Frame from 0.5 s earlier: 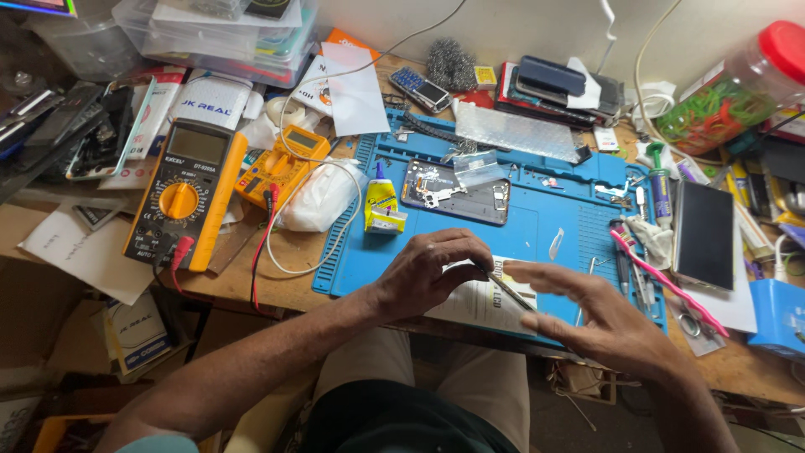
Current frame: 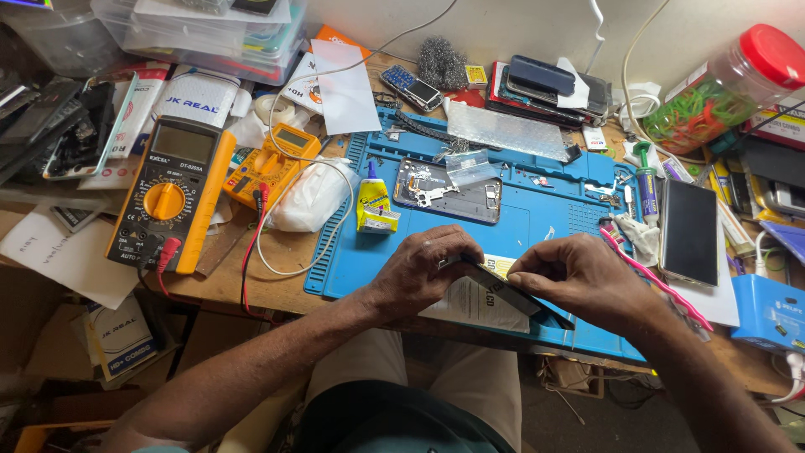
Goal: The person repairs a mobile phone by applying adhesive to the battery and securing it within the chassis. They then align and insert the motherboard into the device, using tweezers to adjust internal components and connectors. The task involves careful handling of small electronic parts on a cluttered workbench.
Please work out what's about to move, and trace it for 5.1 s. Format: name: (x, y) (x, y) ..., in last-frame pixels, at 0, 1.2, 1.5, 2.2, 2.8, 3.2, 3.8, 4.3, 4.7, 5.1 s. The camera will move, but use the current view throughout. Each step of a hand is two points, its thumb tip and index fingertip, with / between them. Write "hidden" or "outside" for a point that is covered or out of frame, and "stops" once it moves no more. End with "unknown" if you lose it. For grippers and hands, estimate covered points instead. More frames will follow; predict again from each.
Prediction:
opened smartphone with exposed battery: (518, 296) (518, 296) (517, 296) (517, 297) (520, 296) (521, 299) (508, 290) (511, 278) (516, 283) (519, 295)
left hand: (473, 271)/(479, 259) (474, 273)/(476, 261) (474, 275)/(476, 261) (476, 274)/(476, 261) (477, 275)/(476, 260) (479, 276)/(478, 262) (477, 277)/(477, 263) (475, 304)/(480, 284) (477, 308)/(477, 301) (479, 290)/(480, 274)
right hand: (510, 279)/(513, 285) (505, 281)/(509, 283) (503, 281)/(510, 285) (506, 281)/(508, 282) (508, 281)/(510, 280) (508, 284)/(513, 285) (515, 303)/(513, 284) (535, 323)/(525, 291) (533, 341)/(522, 296) (523, 311)/(521, 289)

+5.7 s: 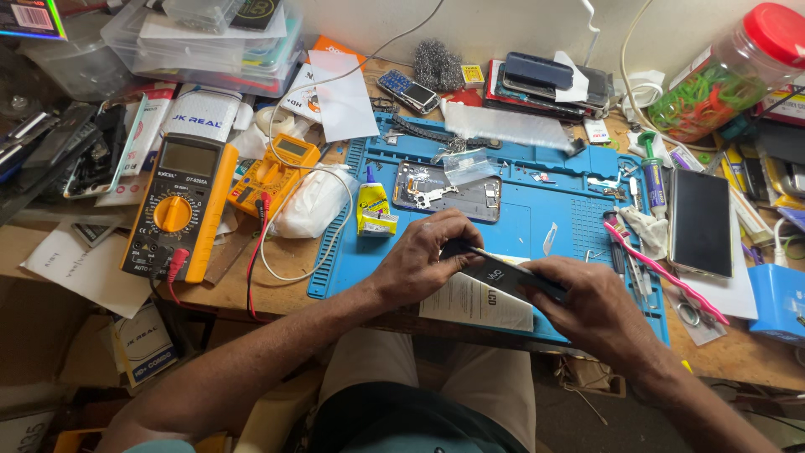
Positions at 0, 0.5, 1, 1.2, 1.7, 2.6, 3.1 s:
opened smartphone with exposed battery: (506, 274) (474, 270) (470, 278) (471, 279) (482, 282) stops
small silver metal bracket: (433, 196) (433, 196) (433, 196) (433, 196) (433, 196) (430, 176) (445, 235)
left hand: (479, 262)/(476, 251) (437, 295)/(451, 284) (422, 313)/(438, 280) (428, 329)/(440, 293) (407, 244)/(421, 225) (428, 177)/(434, 168) (448, 227)/(449, 230)
right hand: (525, 292)/(519, 273) (511, 301)/(495, 276) (570, 291)/(571, 269) (587, 303)/(592, 283) (592, 281)/(598, 261) (559, 255)/(563, 234) (485, 218)/(480, 191)

